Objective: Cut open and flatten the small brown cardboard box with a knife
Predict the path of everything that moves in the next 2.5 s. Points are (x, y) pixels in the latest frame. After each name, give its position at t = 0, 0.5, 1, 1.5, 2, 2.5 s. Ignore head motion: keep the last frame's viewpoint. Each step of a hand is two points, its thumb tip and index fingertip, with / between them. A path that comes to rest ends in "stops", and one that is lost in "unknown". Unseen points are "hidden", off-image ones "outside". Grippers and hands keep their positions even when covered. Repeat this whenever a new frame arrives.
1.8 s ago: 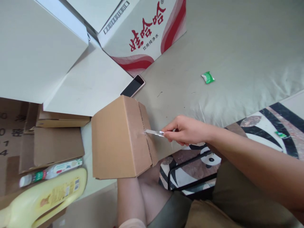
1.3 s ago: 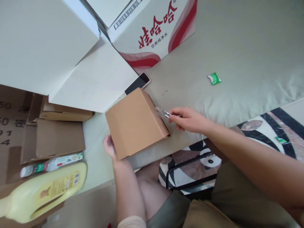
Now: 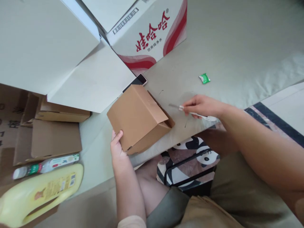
small brown cardboard box: (139, 119) (138, 123) (145, 119) (148, 113) (146, 113) (149, 105)
white utility knife: (194, 113) (181, 109) stops
left hand: (123, 130)/(120, 125) (119, 138)/(121, 130) (125, 145)/(135, 137) (121, 146)/(131, 138) (115, 147)/(128, 138) (115, 137)/(118, 132)
right hand: (182, 112)/(184, 116) (166, 127)/(158, 114) unknown

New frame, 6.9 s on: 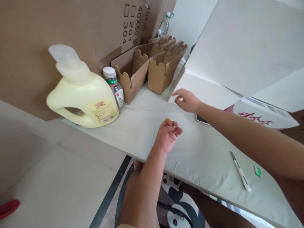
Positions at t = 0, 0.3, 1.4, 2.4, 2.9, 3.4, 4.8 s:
white utility knife: (240, 172) (240, 172) (240, 172) (240, 172) (240, 172) (240, 172) outside
small brown cardboard box: (162, 72) (158, 74) (221, 146) (217, 146) (210, 126) (222, 140) (231, 165)
left hand: (175, 128)/(169, 127) (174, 128)/(168, 127) (212, 132)/(211, 132) (204, 130)/(206, 127) (195, 126)/(193, 127) (203, 136)/(198, 144) (224, 149)/(220, 141)
right hand: (175, 102)/(170, 97) (159, 78)/(158, 75) (241, 153)/(236, 152) unknown

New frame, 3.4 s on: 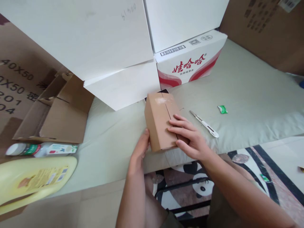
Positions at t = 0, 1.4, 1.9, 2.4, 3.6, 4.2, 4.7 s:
white utility knife: (205, 125) (218, 101) (186, 143) (184, 142) (219, 134) hidden hidden
small brown cardboard box: (162, 120) (165, 146) (168, 145) (168, 144) (173, 141) (160, 128) (160, 124)
left hand: (147, 129)/(156, 133) (150, 138)/(152, 128) (159, 139)/(157, 129) (160, 139)/(158, 129) (157, 139)/(155, 128) (138, 129)/(138, 127) (139, 131)/(137, 130)
right hand: (176, 140)/(167, 129) (200, 108)/(201, 101) (169, 140)/(167, 133) (165, 135)/(163, 130) (201, 124)/(194, 126) (191, 129)/(184, 120) (182, 143)/(181, 136)

